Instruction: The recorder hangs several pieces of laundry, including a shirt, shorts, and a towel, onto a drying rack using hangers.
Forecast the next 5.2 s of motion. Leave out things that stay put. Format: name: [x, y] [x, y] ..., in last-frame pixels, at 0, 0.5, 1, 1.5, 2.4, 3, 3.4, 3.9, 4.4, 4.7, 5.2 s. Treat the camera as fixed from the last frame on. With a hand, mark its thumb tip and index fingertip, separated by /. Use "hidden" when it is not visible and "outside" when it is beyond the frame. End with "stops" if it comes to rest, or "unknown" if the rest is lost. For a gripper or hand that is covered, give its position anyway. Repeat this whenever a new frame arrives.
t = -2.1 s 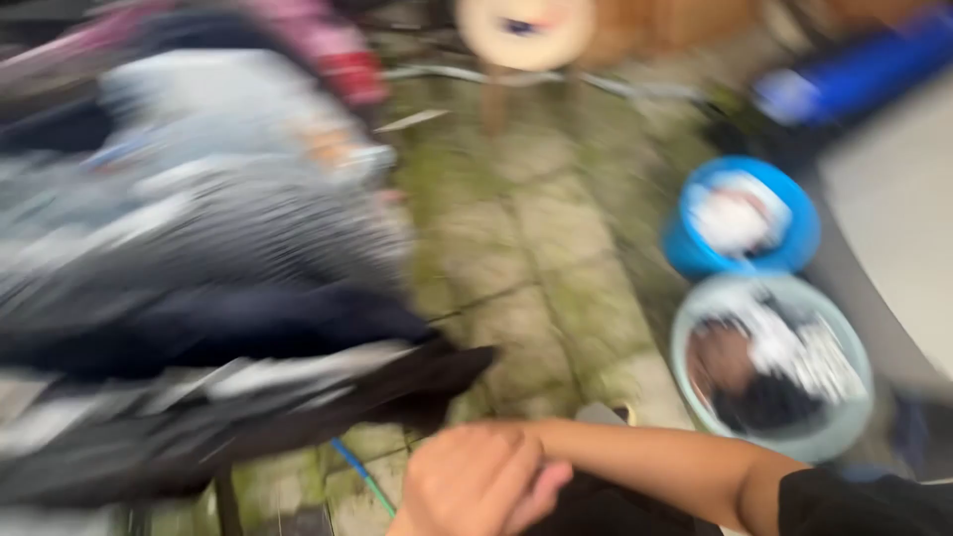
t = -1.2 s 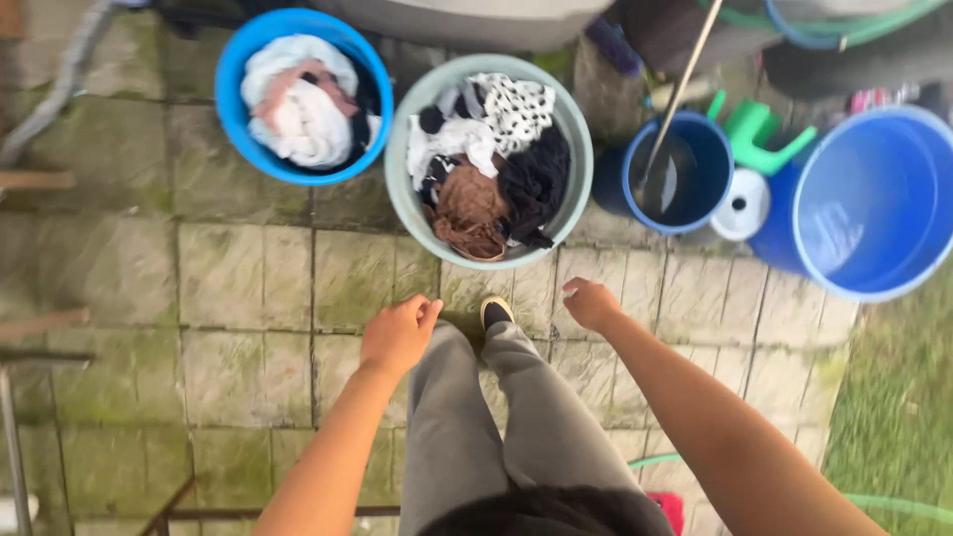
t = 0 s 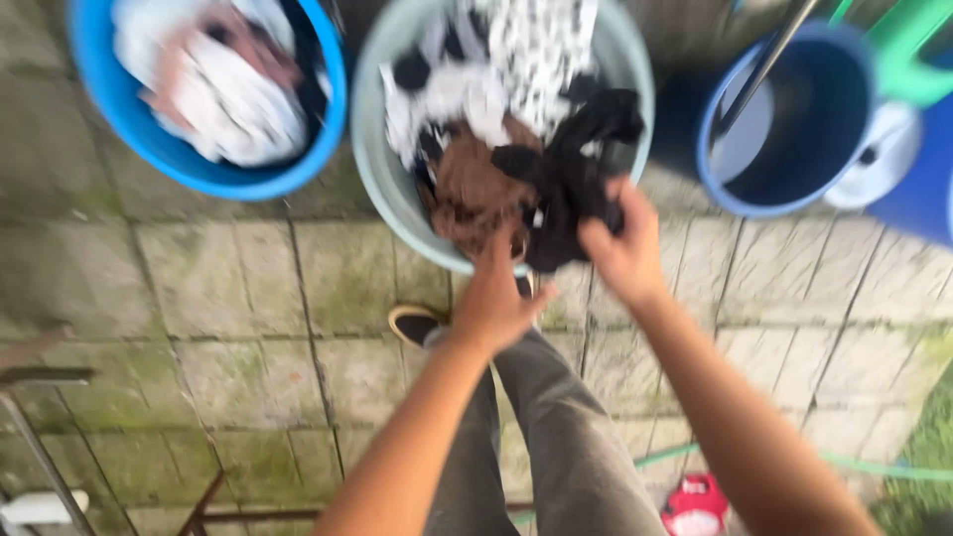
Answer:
black T-shirt: [578, 176] [488, 269] [134, 377] outside outside outside outside outside outside outside outside

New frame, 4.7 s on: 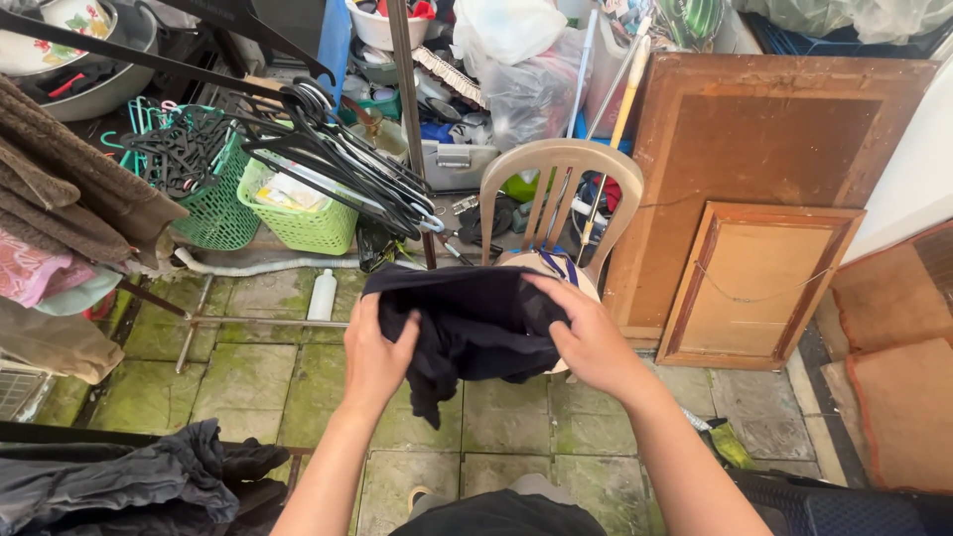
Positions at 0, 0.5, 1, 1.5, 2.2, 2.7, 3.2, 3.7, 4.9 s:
black T-shirt: [465, 328] [473, 312] [480, 312] [471, 325] [485, 354] [524, 331] [498, 343] [445, 426] [477, 367]
left hand: [420, 322]/[394, 281] [392, 305]/[396, 268] [409, 337]/[406, 273] [384, 330]/[395, 288] [404, 379]/[423, 322] [437, 367]/[432, 367] [494, 348]/[481, 335] [500, 329]/[492, 320] [409, 308]/[401, 311]
right hand: [565, 326]/[530, 277] [570, 308]/[547, 254] [576, 310]/[554, 253] [566, 311]/[546, 263] [582, 318]/[549, 283] [609, 272]/[582, 247] [536, 279]/[521, 266] [496, 341]/[480, 350] [544, 330]/[542, 329]

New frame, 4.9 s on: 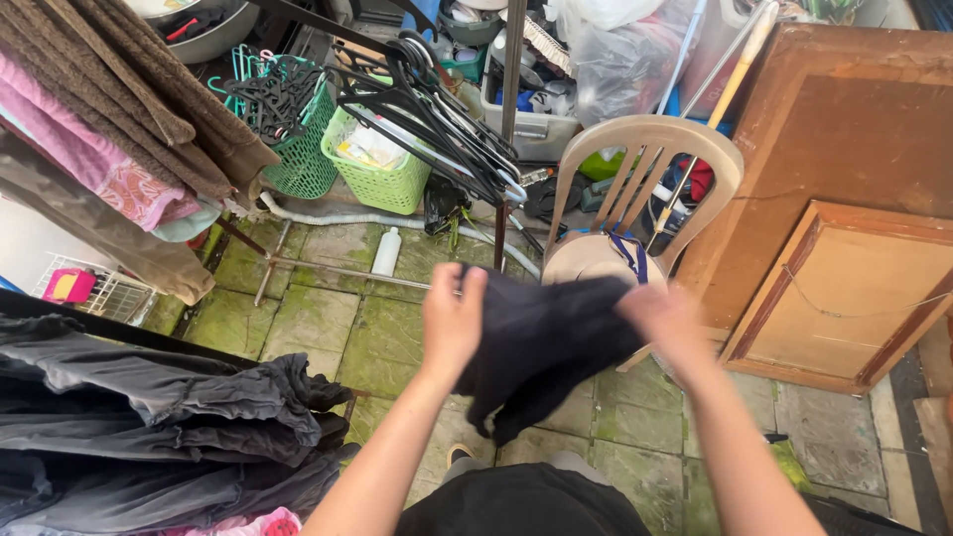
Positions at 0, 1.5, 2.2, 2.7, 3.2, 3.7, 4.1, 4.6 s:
black T-shirt: [543, 339] [566, 322] [536, 343] [527, 316] [485, 303] [419, 224] [456, 227] [465, 219]
left hand: [484, 273]/[475, 274] [527, 328]/[531, 329] [485, 330]/[473, 330] [438, 328]/[446, 313] [440, 287]/[433, 238] [423, 247]/[411, 201] [413, 215]/[399, 173] [428, 198]/[417, 153]
right hand: [616, 311]/[613, 310] [626, 221]/[640, 202] [648, 334]/[627, 305] [610, 296]/[612, 258] [591, 314]/[580, 305] [523, 193]/[520, 180] [507, 170]/[503, 161] [496, 181]/[504, 162]

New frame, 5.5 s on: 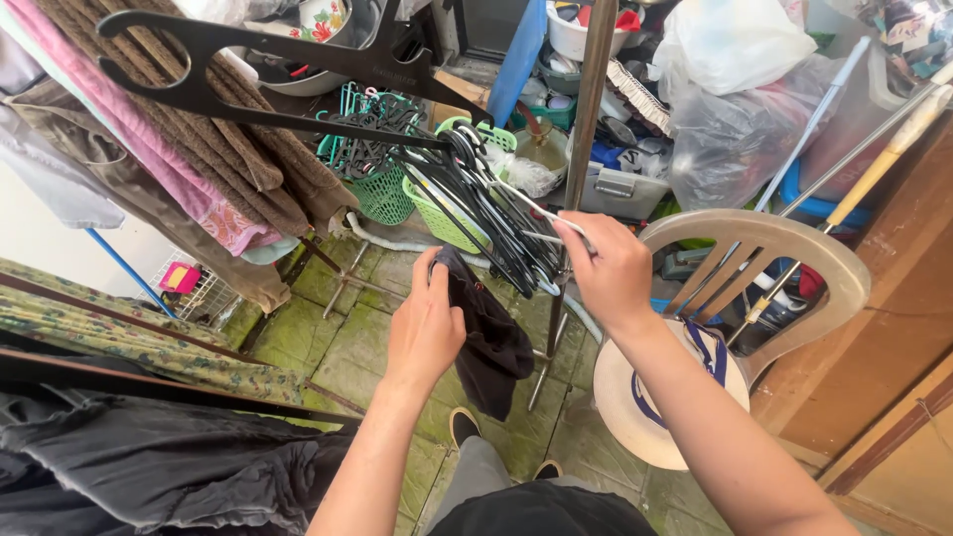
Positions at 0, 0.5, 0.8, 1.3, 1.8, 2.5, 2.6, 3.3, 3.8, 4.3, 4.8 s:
white plastic hanger: [536, 213] [534, 190] [525, 176] [517, 175] [505, 164] [499, 157] [500, 156] [587, 259] [642, 365] [587, 368] [578, 341]
right hand: [562, 223]/[564, 217] [537, 166]/[544, 162] [519, 137]/[531, 131] [514, 128]/[527, 119] [490, 101]/[503, 82] [470, 82]/[485, 65] [473, 83]/[488, 68] [584, 236]/[591, 225] [703, 342]/[716, 340] [707, 421]/[692, 396] [710, 407]/[696, 382]

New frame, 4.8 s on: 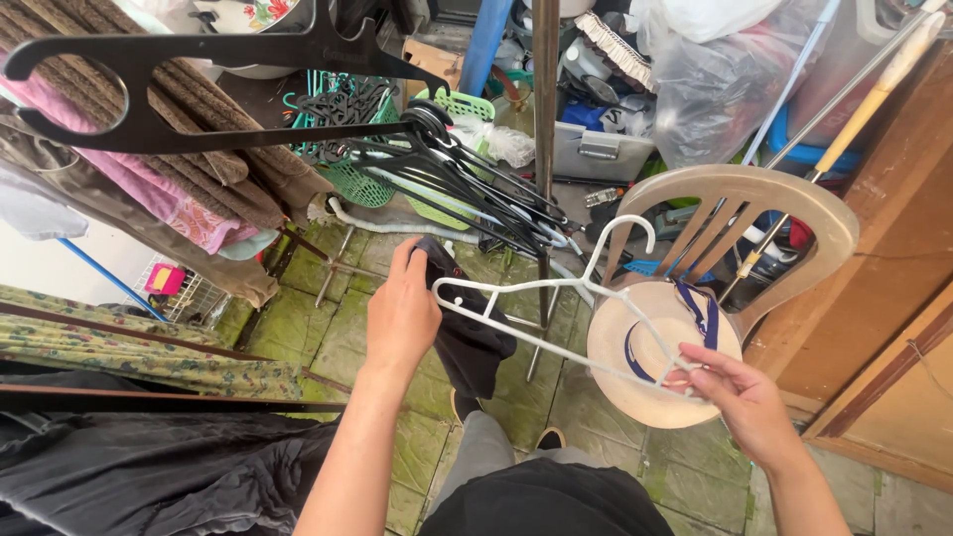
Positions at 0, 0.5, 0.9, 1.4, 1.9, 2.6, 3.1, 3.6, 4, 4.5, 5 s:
black T-shirt: [469, 331] [469, 336] [483, 326] [493, 320] [506, 324] [452, 277] [505, 348] [520, 370] [527, 355] [546, 375] [545, 353]
white plastic hanger: [566, 316] [562, 335] [549, 343] [546, 345] [566, 323] [568, 306] [593, 310] [604, 317] [611, 324] [612, 338] [583, 325]
left hand: [424, 291]/[425, 254] [433, 300]/[445, 258] [436, 294]/[447, 254] [458, 302]/[470, 263] [511, 319]/[520, 279] [545, 322]/[555, 264] [529, 320]/[524, 304] [537, 317]/[512, 313] [539, 323]/[517, 318] [545, 340]/[526, 332] [524, 327]/[509, 321]
right hand: [701, 371]/[687, 346] [625, 408]/[627, 406] [588, 381]/[597, 415] [590, 368]/[569, 363] [583, 341]/[574, 333] [592, 318]/[584, 303] [608, 320]/[616, 306] [660, 329]/[656, 322] [568, 350]/[556, 366] [608, 370]/[619, 361] [670, 348]/[660, 341]

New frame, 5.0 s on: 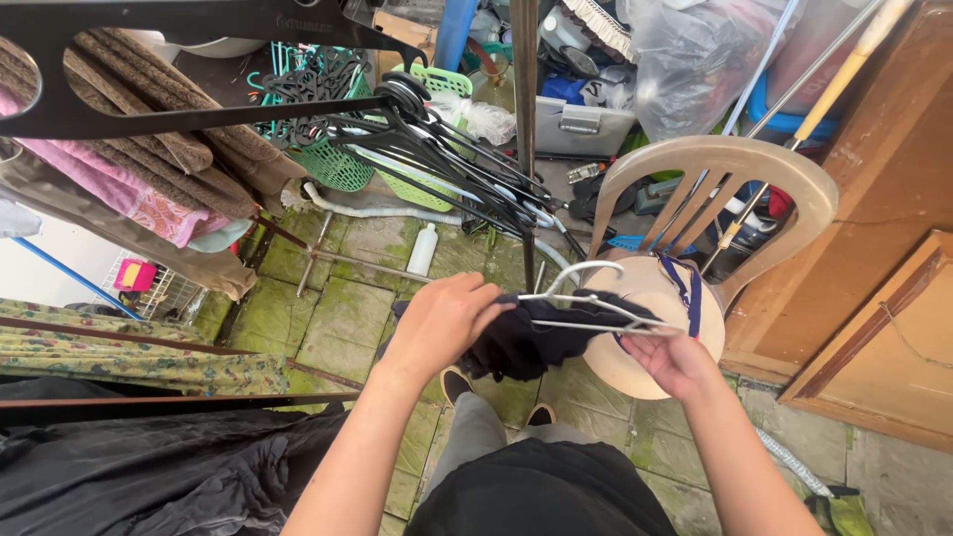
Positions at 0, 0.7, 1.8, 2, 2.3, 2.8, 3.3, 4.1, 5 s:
black T-shirt: [529, 335] [553, 335] [570, 334] [574, 331] [578, 334] [585, 362] [581, 338] [568, 323] [559, 328]
white plastic hanger: [566, 305] [564, 302] [577, 301] [584, 304] [600, 305] [594, 299] [579, 295] [580, 294] [620, 289]
left hand: [507, 310]/[491, 304] [503, 312]/[487, 308] [510, 312]/[499, 306] [519, 311]/[511, 303] [542, 307]/[535, 301] [525, 311]/[512, 298] [498, 313]/[496, 298] [492, 302]/[495, 288] [462, 298]/[458, 281]
right hand: [652, 324]/[642, 317] [685, 294]/[676, 284] [698, 311]/[696, 293] [688, 318]/[685, 300] [691, 320]/[684, 303] [679, 328]/[678, 316] [677, 314]/[677, 298] [659, 309]/[646, 291] [689, 302]/[683, 293]

